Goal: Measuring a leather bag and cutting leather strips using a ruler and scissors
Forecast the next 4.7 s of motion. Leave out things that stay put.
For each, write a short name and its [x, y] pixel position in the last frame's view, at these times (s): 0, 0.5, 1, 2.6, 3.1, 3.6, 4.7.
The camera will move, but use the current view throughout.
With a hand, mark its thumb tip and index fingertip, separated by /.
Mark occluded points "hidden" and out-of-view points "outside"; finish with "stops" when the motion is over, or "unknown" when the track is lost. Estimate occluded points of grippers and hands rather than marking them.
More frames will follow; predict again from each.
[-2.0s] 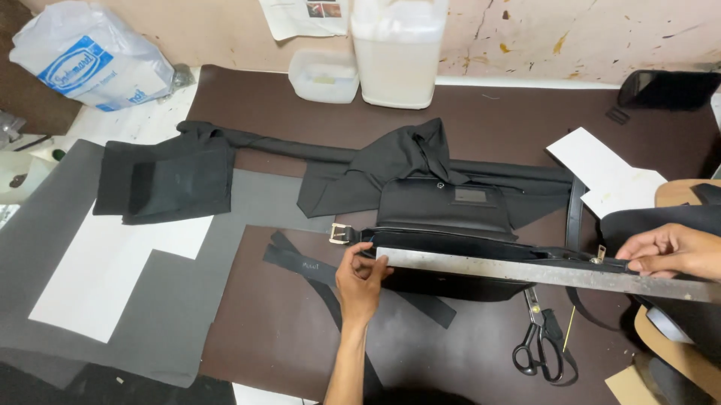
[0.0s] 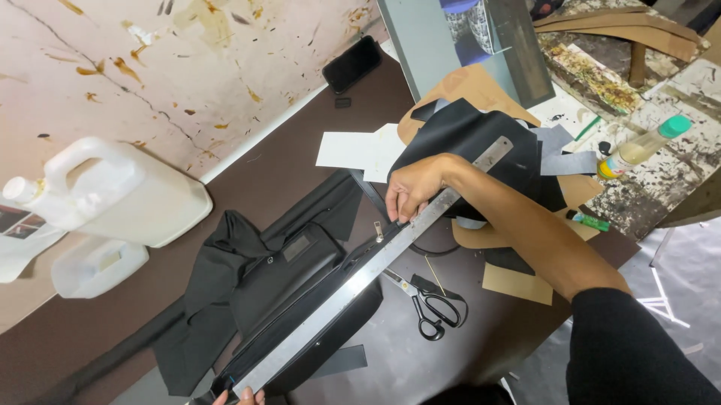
long steel ruler: [374, 268] [376, 265] [374, 264] hidden hidden [491, 188] [356, 360]
black leather bag: [315, 315] [320, 312] [316, 315] [227, 214] [283, 160] [287, 182] [287, 182]
long black leather strip: outside outside outside outside outside outside [335, 370]
short labeled black strip: outside outside outside outside outside outside [304, 378]

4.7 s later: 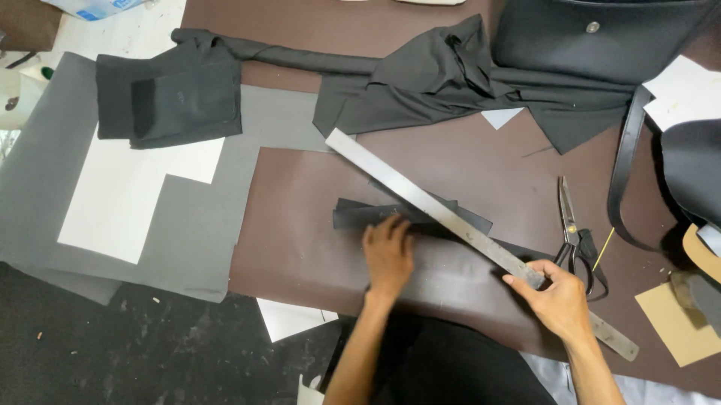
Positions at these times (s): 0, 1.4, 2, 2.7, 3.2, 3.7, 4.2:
long steel ruler: [479, 241] [499, 287] [465, 259] [486, 282] [452, 257] stops
long black leather strip: [451, 231] [412, 239] stops
short labeled black strip: [394, 213] [418, 176] stops
left hand: [409, 235]/[407, 220] [361, 257]/[354, 240] [297, 234]/[294, 228] [293, 238]/[297, 230] [309, 236]/[298, 230] [311, 235]/[302, 231] [312, 235]/[304, 231]
right hand: [507, 278]/[521, 279] [524, 293]/[539, 299] [488, 264]/[504, 261] [503, 281]/[518, 286] [490, 258]/[507, 265] [484, 255]/[503, 267] [488, 270]/[495, 253]

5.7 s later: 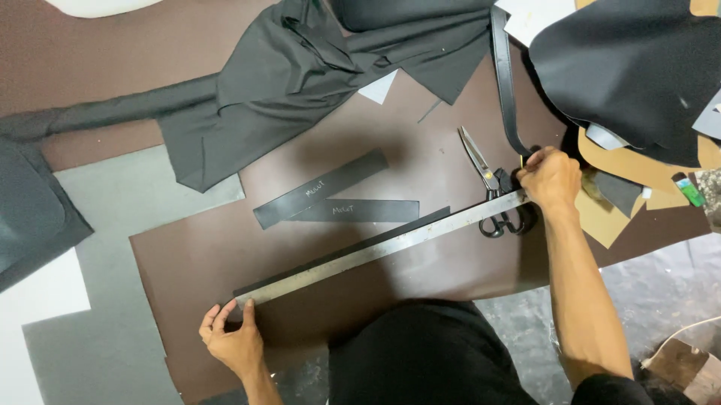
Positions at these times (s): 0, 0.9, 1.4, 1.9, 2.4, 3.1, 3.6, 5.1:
long steel ruler: [400, 242] [400, 242] [398, 245] [399, 247] [399, 245] [418, 234] [403, 240] [400, 239]
black-handled scissors: [492, 188] [489, 178] [506, 139] [515, 145] stops
thin yellow marking pen: [522, 163] [489, 162] [486, 187] [483, 212] [493, 204] hidden hidden hidden
right hand: [527, 176]/[528, 167] [482, 169]/[492, 156] [495, 136]/[494, 117] [496, 225]/[484, 209] [490, 225]/[490, 183] [492, 216]/[480, 201] unknown

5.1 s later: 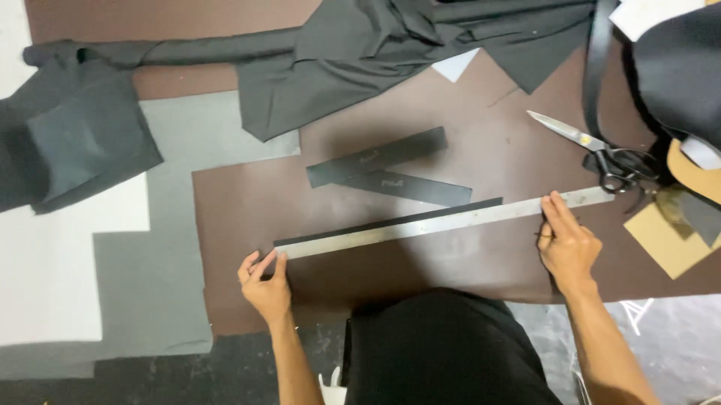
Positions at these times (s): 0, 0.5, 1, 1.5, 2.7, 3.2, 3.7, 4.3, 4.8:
thin yellow marking pen: hidden [582, 208] [511, 207] [512, 202] stops
left hand: [283, 255]/[272, 252] [281, 254]/[272, 253] [282, 255]/[273, 253] [282, 255]/[274, 253] [284, 254]/[275, 253] [284, 254]/[275, 253] [284, 254]/[275, 253] [284, 253]/[275, 252] [323, 241]/[310, 232]
right hand: [554, 219]/[543, 202] [589, 215]/[573, 202] [494, 207]/[502, 216] [491, 204]/[503, 219] [493, 202]/[505, 218] [492, 202]/[504, 218] [492, 201]/[502, 216] [493, 200]/[501, 214] [524, 221]/[514, 201]

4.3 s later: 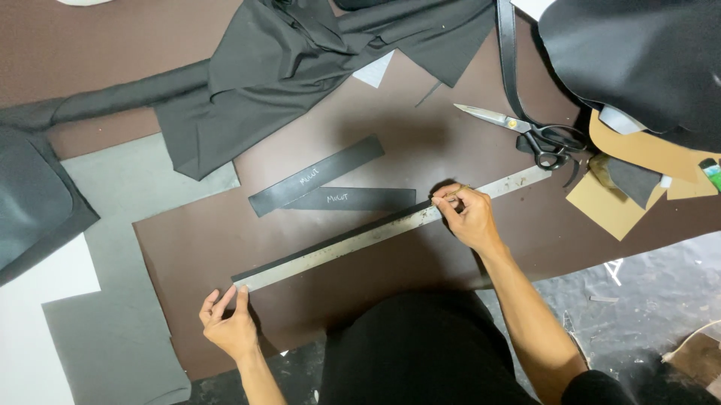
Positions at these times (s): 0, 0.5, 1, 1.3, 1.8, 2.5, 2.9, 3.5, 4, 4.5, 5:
long steel ruler: [394, 228] [406, 226] [395, 245] stops
long black leather strip: [342, 235] [342, 235] [340, 246] [344, 247] [317, 263] [233, 274] [225, 278] [229, 277] [232, 273] [239, 282] [238, 286]
black-handled scissors: [525, 127] [525, 127] [525, 127] [525, 127] [526, 137] [392, 239] [371, 235] [373, 232] [374, 230] [374, 215] [374, 217]
thin yellow marking pen: [451, 194] [455, 196] [461, 208] [466, 192] [470, 213] stops
left hand: [242, 287]/[233, 288] [273, 272]/[257, 265] [404, 222]/[401, 203] [409, 222]/[410, 205] [384, 206]/[385, 201] [319, 176]/[301, 156] [324, 184]/[303, 162] [328, 182]/[304, 161] [330, 179]/[305, 158] [343, 185]/[319, 164] [341, 187]/[318, 166]
right hand: [436, 198]/[446, 211] [470, 213]/[459, 194] [466, 221]/[463, 206] [479, 197]/[476, 182] [543, 176]/[546, 151] [394, 271]/[387, 270] [363, 275]/[376, 273] [364, 269]/[379, 273] [365, 261]/[382, 274] [362, 250]/[377, 256] [362, 254]/[379, 257]

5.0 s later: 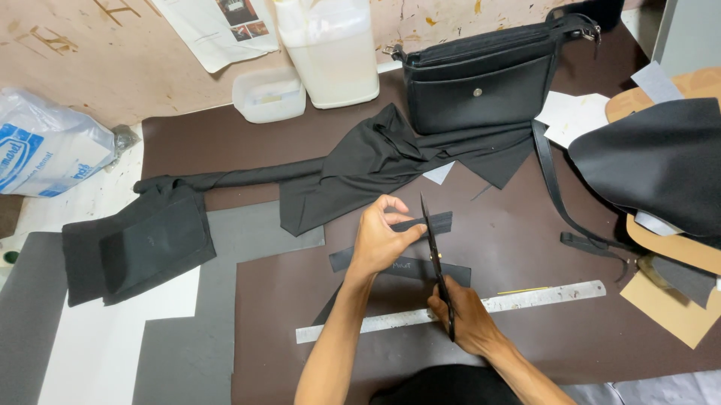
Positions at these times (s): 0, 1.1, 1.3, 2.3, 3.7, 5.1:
black-handled scissors: [438, 270] [441, 271] [441, 269] [440, 273] [442, 276] [468, 251]
right hand: [428, 294]/[440, 306] [431, 291]/[446, 308] [432, 291]/[445, 303] [432, 298]/[446, 310] [433, 296]/[446, 314] [448, 278]/[455, 291]

